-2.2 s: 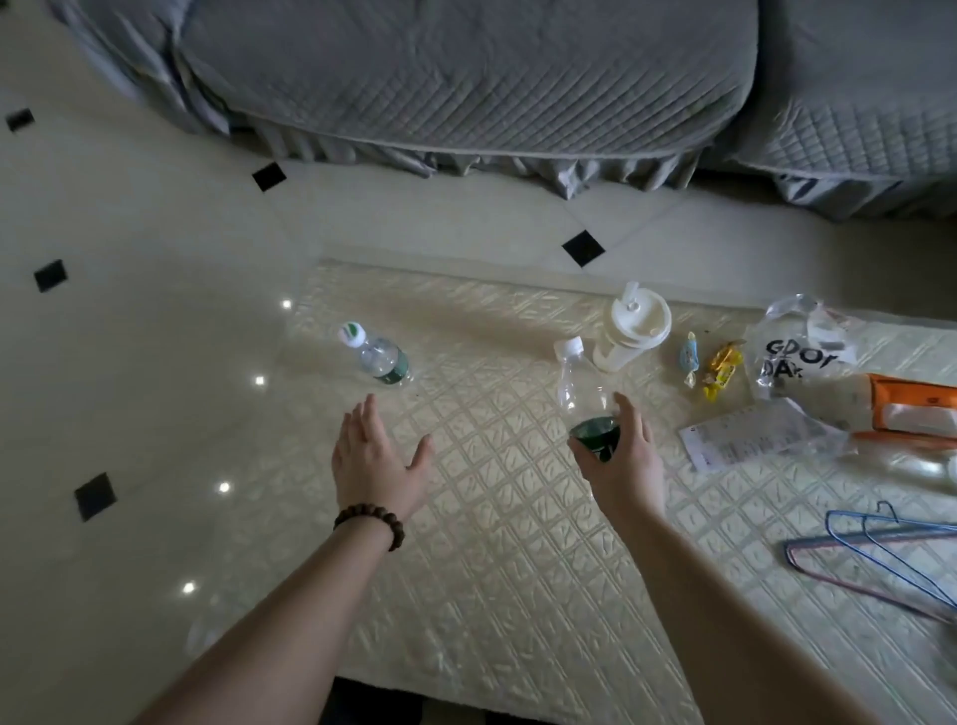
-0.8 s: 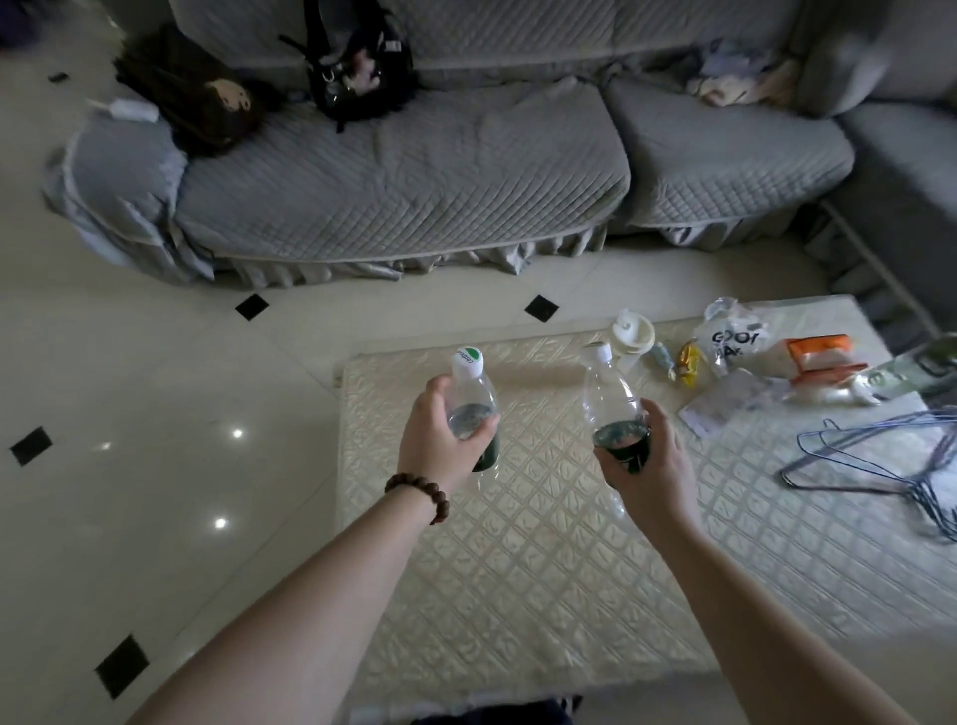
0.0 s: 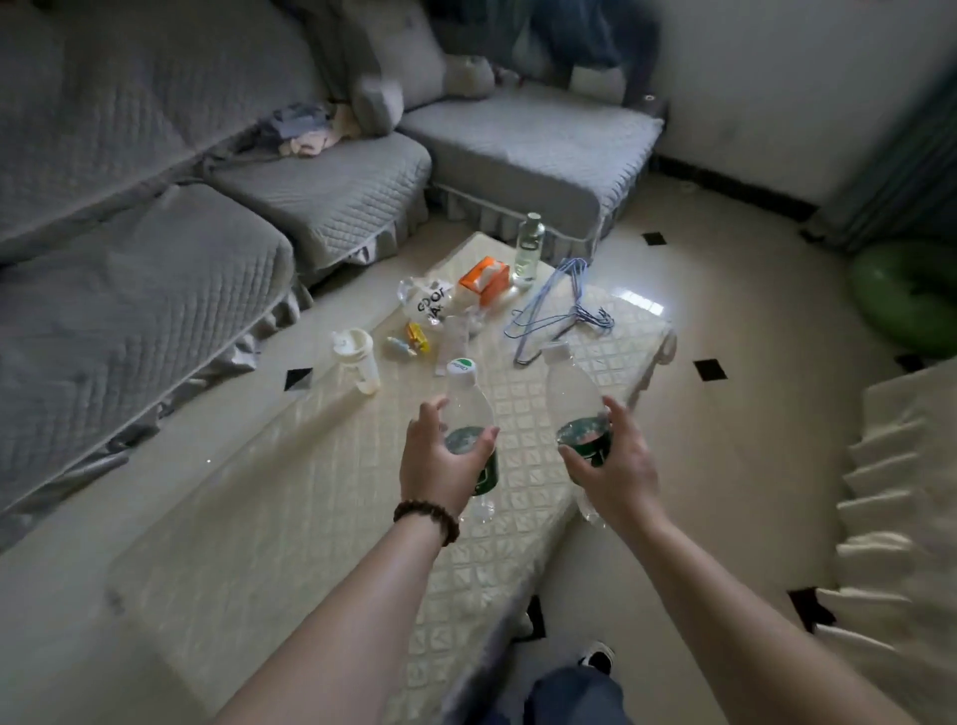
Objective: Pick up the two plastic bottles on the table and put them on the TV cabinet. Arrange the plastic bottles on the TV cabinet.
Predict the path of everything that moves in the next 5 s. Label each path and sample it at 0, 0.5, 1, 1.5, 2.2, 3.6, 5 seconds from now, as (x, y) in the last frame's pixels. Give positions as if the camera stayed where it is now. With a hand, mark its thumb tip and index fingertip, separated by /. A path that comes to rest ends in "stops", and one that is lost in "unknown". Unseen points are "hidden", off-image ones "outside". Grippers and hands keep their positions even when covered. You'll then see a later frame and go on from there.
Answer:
clear bottle with green label: (468, 441) (775, 440) outside outside outside hidden outside
clear bottle with green label: (579, 428) (879, 486) outside outside outside outside outside
left hand: (497, 428)/(451, 400) (824, 436)/(774, 390) outside outside outside outside outside
right hand: (559, 449)/(599, 395) (886, 494)/outside outside outside outside outside outside

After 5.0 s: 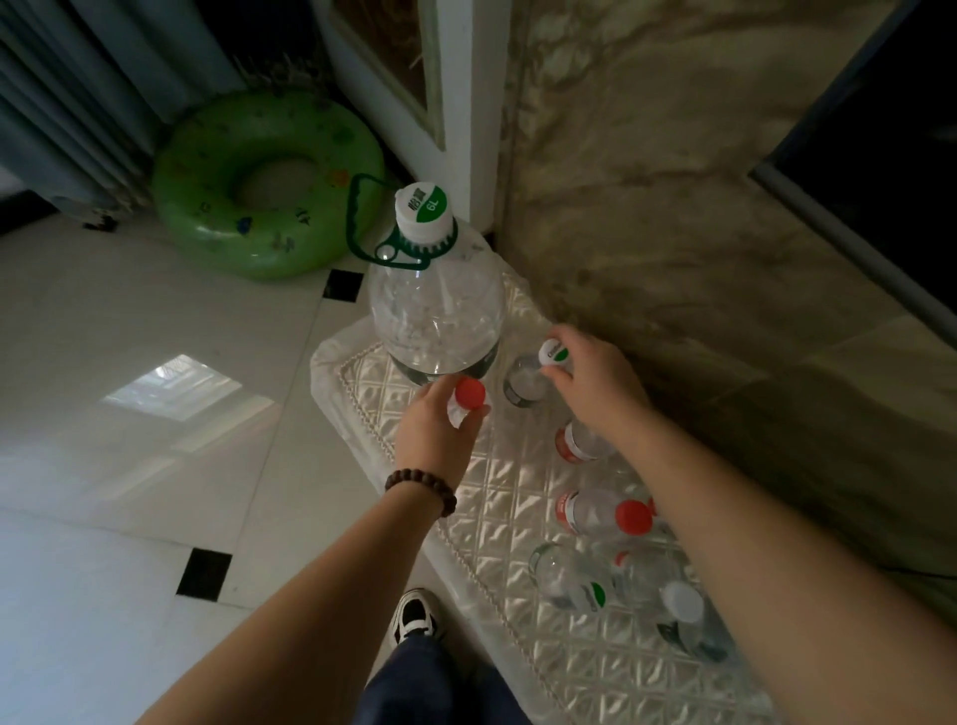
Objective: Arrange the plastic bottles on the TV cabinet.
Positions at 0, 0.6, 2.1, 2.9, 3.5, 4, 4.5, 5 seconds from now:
clear bottle with green label: (565, 578) (565, 578) (565, 578) (565, 578) (565, 578) (553, 569) (544, 486) (544, 476)
small bottle with green-and-white cap: (534, 375) (513, 367) (523, 365) stops
small bottle with red cap: (601, 513) (601, 513) (494, 453) (505, 433) stops
small bottle with red cap: (583, 441) (583, 441) (579, 435) (548, 410) stops
small bottle with white cap: (650, 583) (650, 583) (650, 583) (650, 583) (650, 583) (651, 583) (607, 461) (589, 451)
left hand: (485, 404)/(467, 378) (493, 393)/(458, 357) (529, 461)/(505, 431) (529, 444)/(484, 406) (616, 643)/(588, 554) (587, 597)/(568, 560) (570, 499)/(545, 469) (575, 491)/(539, 458)
right hand: (545, 362)/(548, 333) (514, 356)/(513, 316) (594, 428)/(595, 395) (553, 407)/(553, 357) (650, 581)/(658, 526) (665, 601)/(662, 569) (616, 467)/(622, 438) (594, 452)/(590, 406)

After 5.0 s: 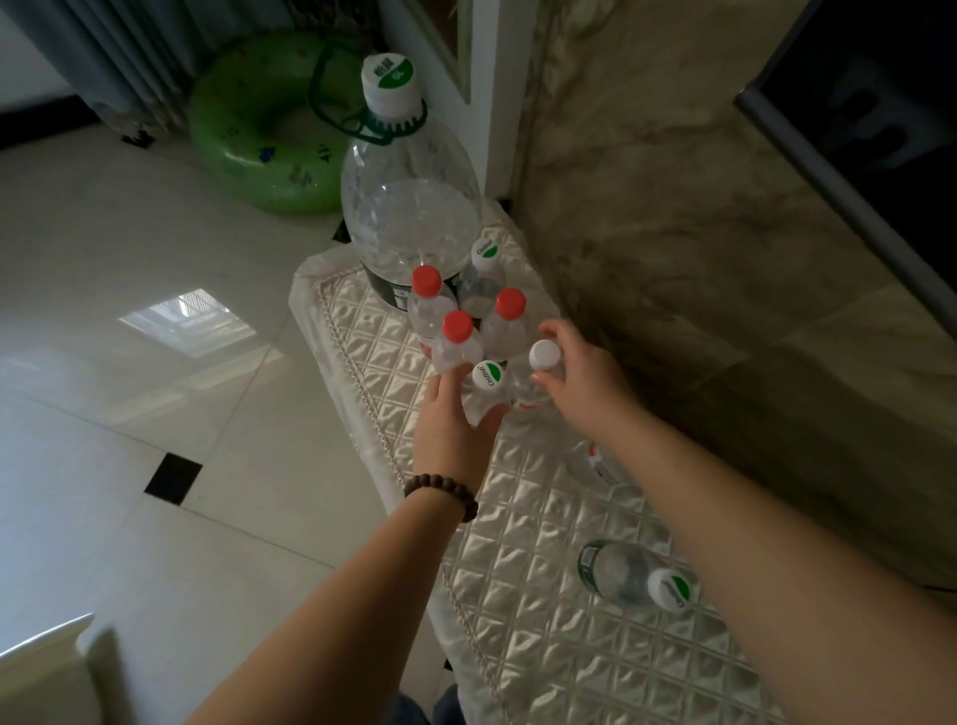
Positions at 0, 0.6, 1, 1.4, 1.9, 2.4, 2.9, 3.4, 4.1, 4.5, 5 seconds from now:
clear bottle with green label: (483, 392) (507, 532) (507, 532) (507, 532) (507, 532) (507, 532) (507, 532) (506, 523) (525, 515) (509, 452) (510, 445)
clear bottle with green label: (628, 576) (628, 576) (628, 576) (651, 577) (513, 463) (459, 404) (473, 411) (480, 400) stops
small bottle with white cap: (604, 465) (604, 465) (604, 465) (625, 460) (620, 457) (580, 432) (564, 423) stops
left hand: (506, 403)/(478, 368) (564, 514)/(527, 448) (654, 624)/(638, 516) (684, 607)/(678, 551) (555, 480)/(526, 424) (486, 409)/(462, 368) (496, 421)/(469, 381) (471, 554)/(521, 522) (530, 533)/(514, 466) (528, 474)/(483, 422) (534, 465)/(484, 419)
right hand: (534, 369)/(539, 326) (667, 453)/(682, 400) (657, 506)/(678, 445) (647, 476)/(663, 413) (623, 453)/(634, 426) (579, 425)/(594, 401) (559, 422)/(573, 385) (581, 512)/(608, 456) (598, 495)/(620, 443) (571, 450)/(606, 388) (537, 452)/(573, 425)

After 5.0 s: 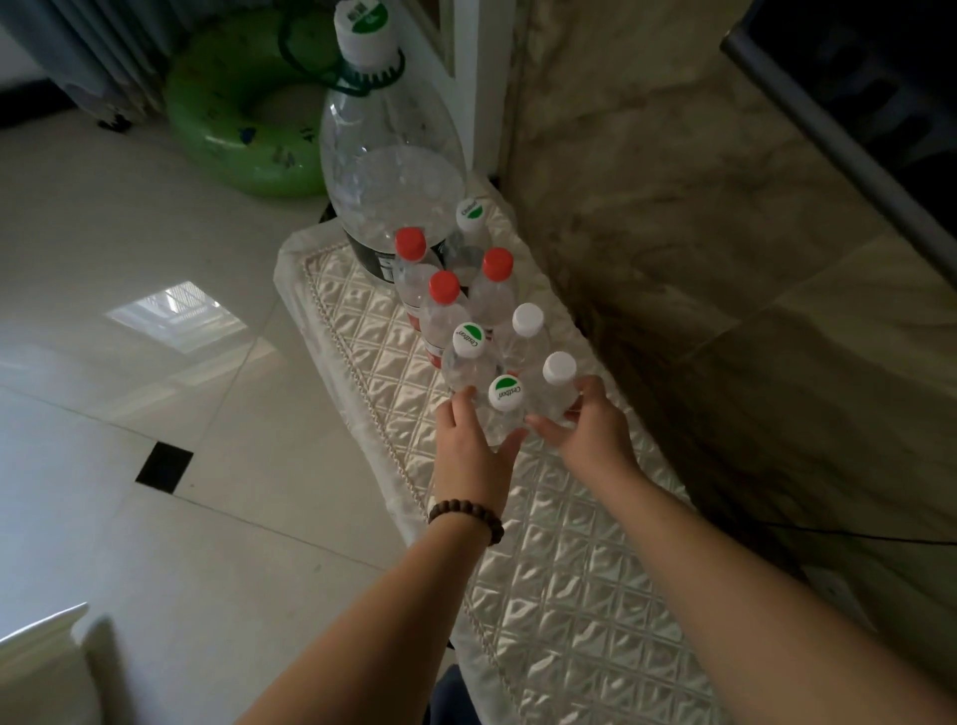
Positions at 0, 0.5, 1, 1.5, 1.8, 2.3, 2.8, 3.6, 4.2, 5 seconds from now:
clear bottle with green label: (501, 410) (493, 424) (493, 424) (493, 424) (493, 424) (493, 424) (493, 424) (493, 424) (493, 424) (478, 426)
left hand: (525, 428)/(474, 384) (533, 445)/(445, 375) (424, 252)/(392, 220) (431, 253)/(414, 225) (407, 254)/(390, 246) (456, 300)/(442, 274) (454, 310)/(428, 274) (477, 356)/(466, 324) (462, 368)/(427, 327) (498, 435)/(469, 391)
right hand: (528, 415)/(564, 389) (565, 427)/(576, 358) (463, 237)/(474, 185) (461, 237)/(464, 205) (475, 252)/(494, 214) (487, 282)/(485, 258) (477, 286)/(484, 248) (511, 341)/(512, 311) (514, 336)/(534, 292) (529, 389)/(536, 367)

